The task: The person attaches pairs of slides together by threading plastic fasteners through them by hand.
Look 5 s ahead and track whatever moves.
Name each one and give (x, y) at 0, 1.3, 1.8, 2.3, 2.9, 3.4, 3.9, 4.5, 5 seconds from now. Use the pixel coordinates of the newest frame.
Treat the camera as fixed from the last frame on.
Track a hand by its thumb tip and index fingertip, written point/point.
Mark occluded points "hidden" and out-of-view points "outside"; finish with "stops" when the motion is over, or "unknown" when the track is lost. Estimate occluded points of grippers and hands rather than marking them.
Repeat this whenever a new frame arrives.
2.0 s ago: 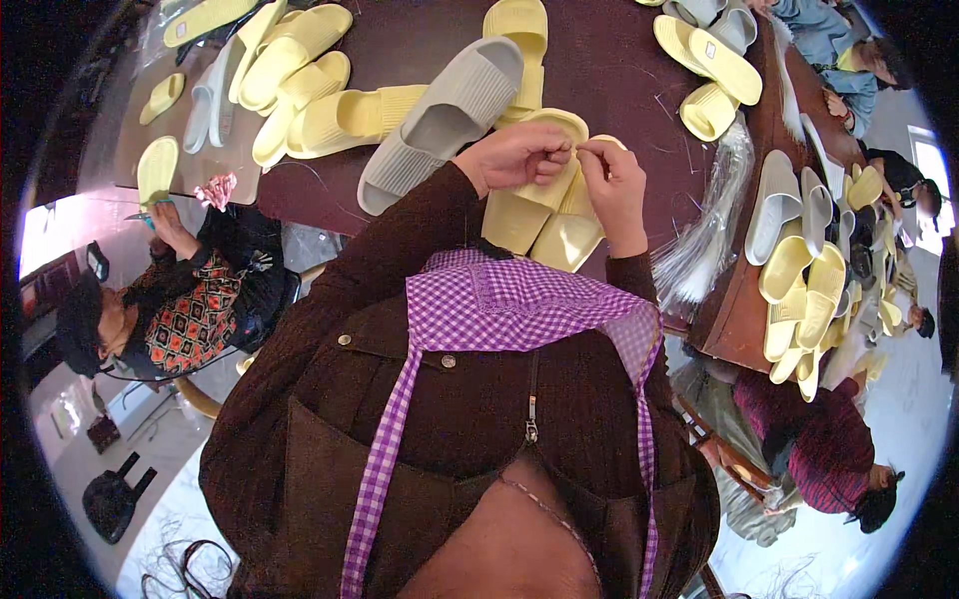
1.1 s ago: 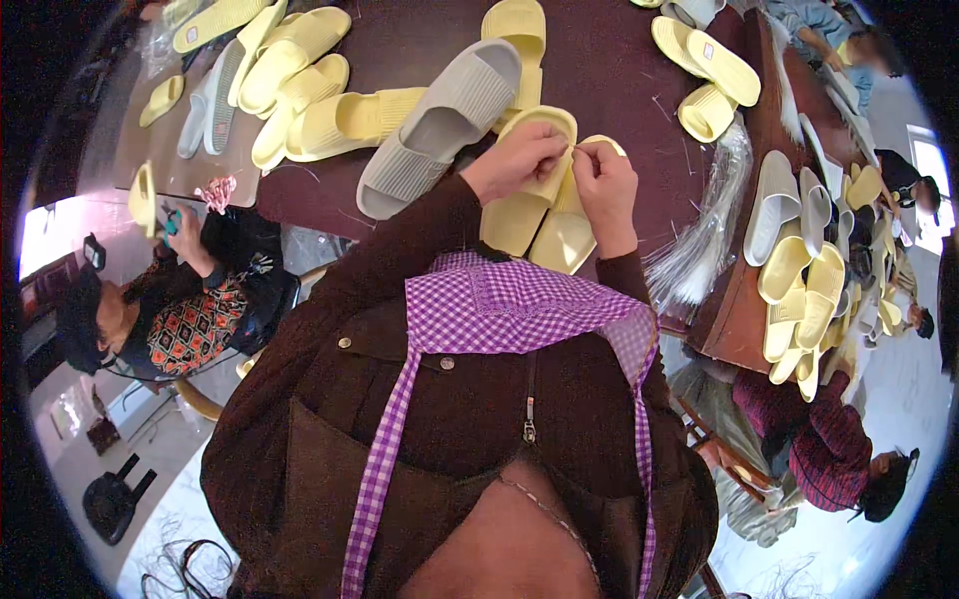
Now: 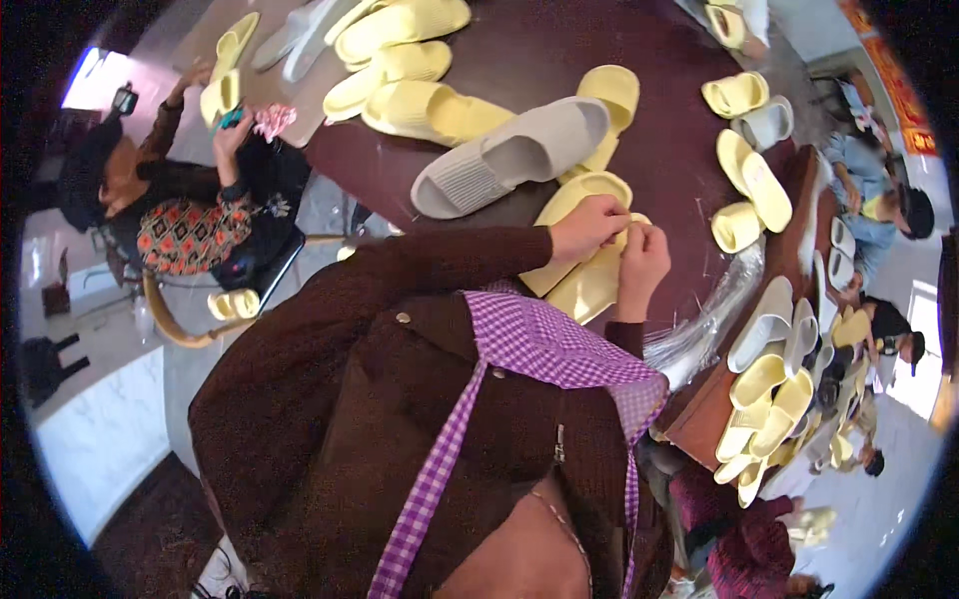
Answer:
yellow slide: (569, 217) (694, 282) (742, 350) (761, 356) (762, 364) stops
yellow slide: (596, 277) (737, 294) (776, 369) (789, 375) (798, 409) hidden hidden (792, 368) (792, 368)
nested pair of gray slides: (509, 156) (509, 156) (509, 156) (509, 156) (509, 156) (509, 156) (509, 156) (509, 156) (581, 189)
yellow slide: (385, 76) (385, 76) (385, 76) (385, 76) (385, 76) (385, 76) (385, 76) (385, 76) (486, 115)
yellow slide: (400, 25) (400, 25) (400, 25) (400, 25) hidden hidden hidden (419, 15) (534, 118)
left hand: (626, 226)/(626, 225) (456, 145)/(460, 126) (446, 155)/(450, 134) (444, 144)/(443, 117) (459, 104)/outside outside outside (393, 18)/(386, 15) (499, 122)/(494, 118)
right hand: (634, 230)/(633, 228) (708, 297)/(717, 287) (745, 369)/(757, 367) (763, 379)/(777, 371) (796, 370)/(800, 364) (728, 196)/(701, 186) (674, 203)/(658, 197) (545, 265)/(537, 262) (575, 207)/(580, 202)

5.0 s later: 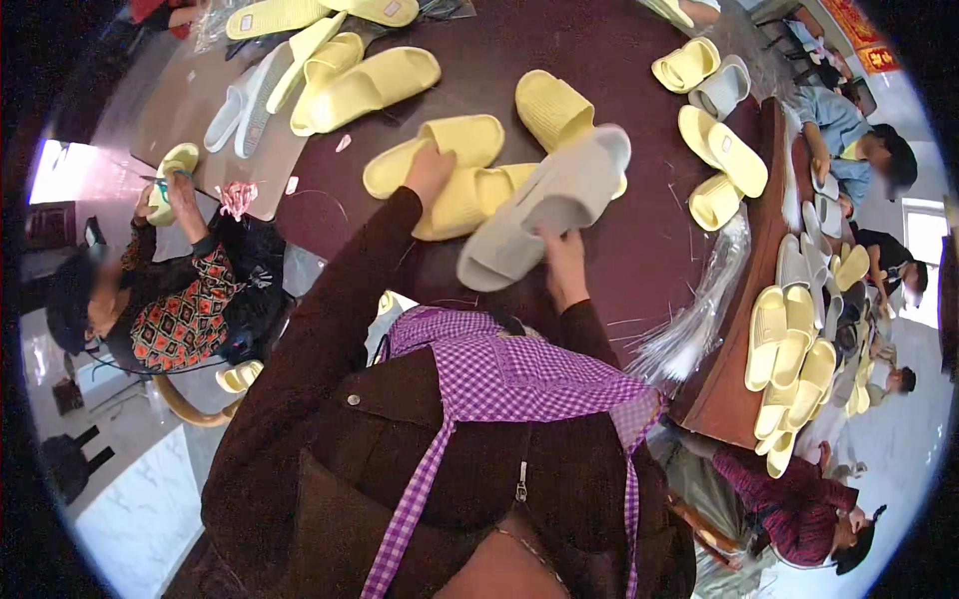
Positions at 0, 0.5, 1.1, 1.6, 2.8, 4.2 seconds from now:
nested pair of gray slides: (545, 207) (652, 215) (505, 157) (453, 106) (460, 120) (460, 120)
yellow slide: (453, 207) (453, 207) (453, 207) (553, 280) (492, 172) (513, 233)
yellow slide: (509, 187) (509, 187) (509, 187) (619, 271) (533, 254) (612, 277)
yellow slide: (435, 153) (562, 217) (570, 223) stops
left hand: (451, 154)/(446, 150) (567, 221)/(575, 219) (471, 168)/(479, 154) (434, 130)/(410, 106) (456, 138)/(464, 134) (469, 214)/(469, 192)
right hand: (545, 225)/(550, 216) (667, 229)/(658, 220) (596, 232)/(609, 211) (601, 297)/(590, 294) (570, 280)/(567, 266) (670, 359)/(671, 356)

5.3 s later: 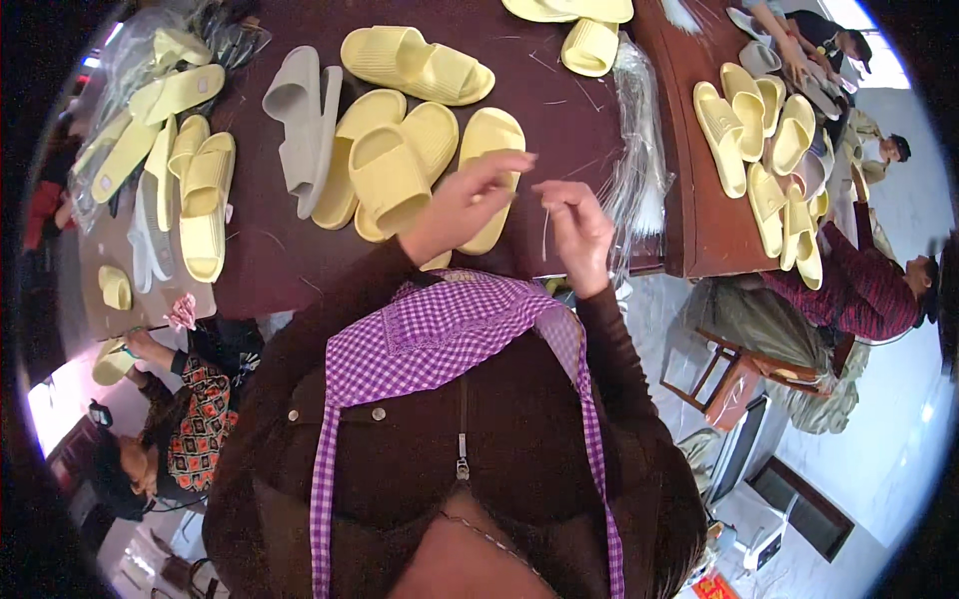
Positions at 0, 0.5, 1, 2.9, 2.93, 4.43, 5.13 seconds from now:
yellow slide: (489, 165) (489, 165) (489, 165) (473, 179) (473, 180) (391, 224) (391, 224)
clear plastic fastener: (544, 232) (538, 176) hidden hidden hidden (487, 123) (379, 131)
left hand: (505, 190)/(517, 167) (536, 180)/(539, 183) (498, 176)/(502, 183) (458, 228)/(453, 226) (457, 226)/(453, 224) (455, 250)/(453, 241) (429, 217)/(430, 197)
right hand: (556, 198)/(554, 196) (599, 198)/(595, 193) (621, 156)/(611, 158) (492, 182)/(501, 190) (492, 181)/(501, 187) (491, 123)/(500, 126) (385, 128)/(391, 129)

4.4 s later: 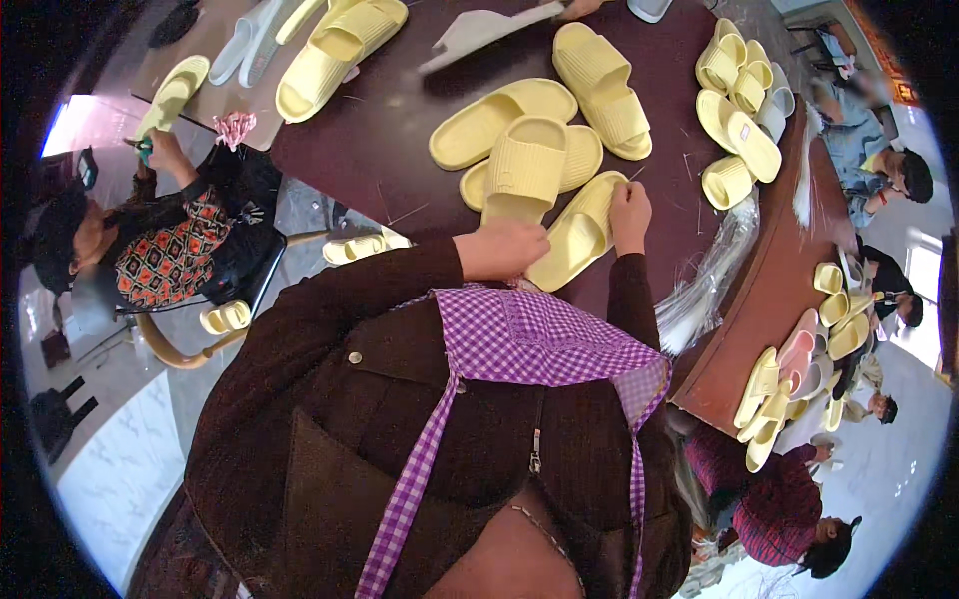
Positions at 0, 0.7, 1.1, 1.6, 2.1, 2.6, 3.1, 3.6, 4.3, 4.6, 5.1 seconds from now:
yellow slide: (524, 177) (520, 176) (513, 174) (512, 211) stops
clear plastic fastener: (617, 180) (547, 123) (531, 124) (563, 133) (578, 141) (575, 152) (571, 153) (571, 154) (570, 154) (569, 151) (566, 146)
left hand: (530, 262)/(534, 253) (530, 220)/(542, 205) (529, 221)/(541, 205) (554, 156)/(559, 146) (563, 143)/(568, 146) (568, 142)/(573, 145) (564, 139)/(567, 140) (561, 142)/(564, 144) (561, 141)/(562, 144) (557, 138)/(562, 140) (551, 136)/(557, 142)
right hand: (621, 182)/(624, 189) (556, 125)/(557, 128) (535, 128)/(542, 130) (574, 132)/(568, 133) (594, 146)/(589, 141) (581, 166)/(581, 163) (577, 168)/(579, 167) (578, 171)/(577, 171) (577, 170)/(577, 171) (577, 165)/(578, 164) (574, 159)/(576, 156)

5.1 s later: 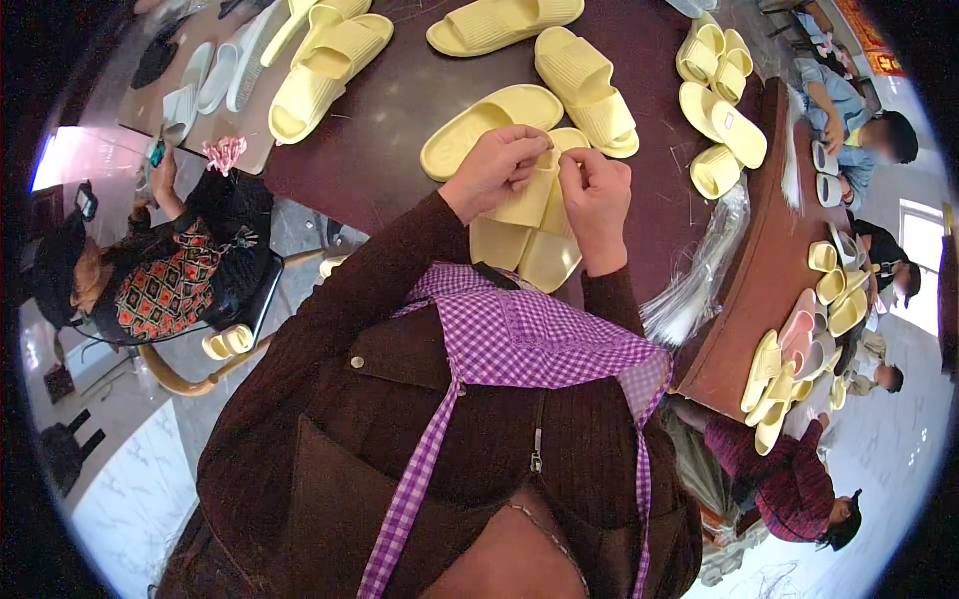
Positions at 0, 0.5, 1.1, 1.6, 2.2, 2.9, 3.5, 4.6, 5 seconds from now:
yellow slide: (509, 219) (509, 219) (499, 201) (503, 191) (650, 262) (780, 302) stops
yellow slide: (556, 228) (556, 228) (554, 211) (565, 204) (712, 271) (805, 313) stops
yellow slide: hidden hidden hidden (548, 178) (732, 227) hidden hidden hidden hidden
yellow slide: (482, 127) (482, 127) (482, 127) (522, 127) (688, 176) (778, 265) stops
yellow slide: (572, 67) (572, 67) (572, 67) (572, 67) (572, 67) (567, 73) (519, 144) (540, 165) (539, 165)
yellow slide: (605, 120) (605, 120) (605, 120) (605, 120) (605, 120) (602, 116) (575, 191) (586, 214) (586, 214)
clear plastic fastener: (557, 151) (556, 151) (564, 126) hidden hidden hidden hidden hidden hidden
left hand: (542, 142)/(548, 148) (545, 144)/(552, 148) (539, 122)/(542, 113) (477, 179)/(480, 153) (668, 246)/(684, 207) (579, 74)/(560, 39) (507, 140)/(484, 96) (530, 215)/(532, 200) (631, 269)/(636, 263)
right hand: (566, 163)/(567, 160) (564, 163)/(566, 163) (581, 148)/(586, 138) (561, 230)/(561, 220) (685, 295)/(691, 282) (652, 287)/(655, 280) (621, 217)/(610, 211) (698, 255)/(696, 251) (661, 270)/(652, 262)

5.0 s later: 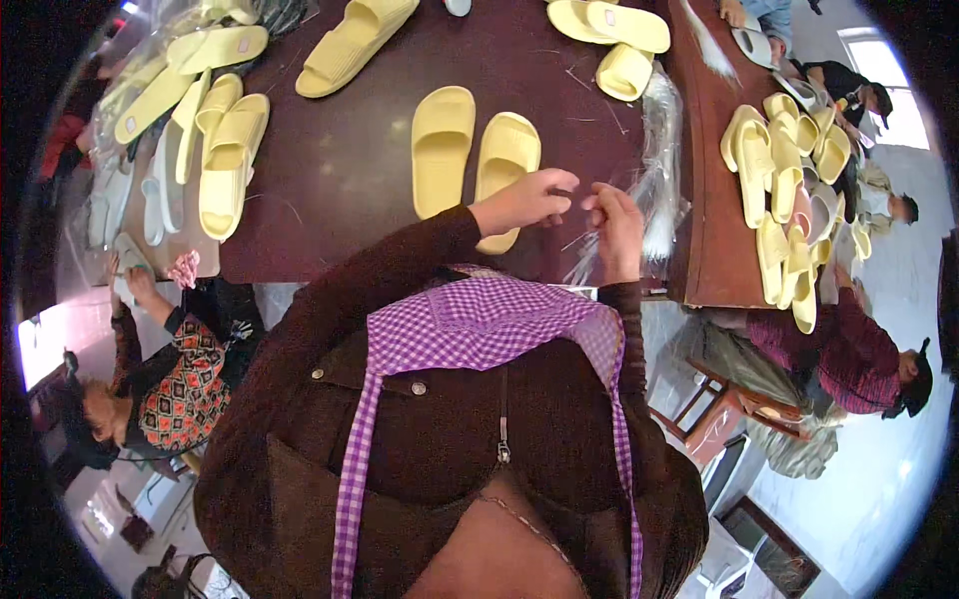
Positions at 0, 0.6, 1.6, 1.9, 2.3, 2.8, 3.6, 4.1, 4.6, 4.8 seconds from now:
clear plastic fastener: hidden hidden hidden hidden (486, 75) (445, 73) (480, 257) (496, 207) (531, 189) (536, 161)
left hand: (568, 202)/(575, 194) (568, 207)/(570, 210) (529, 162)/(536, 170) (482, 165)/(485, 172) (489, 187)/(489, 182) (479, 182)/(489, 180) (442, 231)/(447, 239) (468, 208)/(477, 213) (489, 186)/(496, 186) (490, 183)/(498, 185)
right hand: (605, 190)/(593, 186) (563, 193)/(555, 190) (633, 208)/(636, 201) (646, 198)/(646, 190) (573, 179)/(565, 161) (515, 182)/(495, 187) (509, 237)/(512, 247) (513, 185)/(518, 190) (550, 179)/(555, 191) (551, 141)/(555, 150)

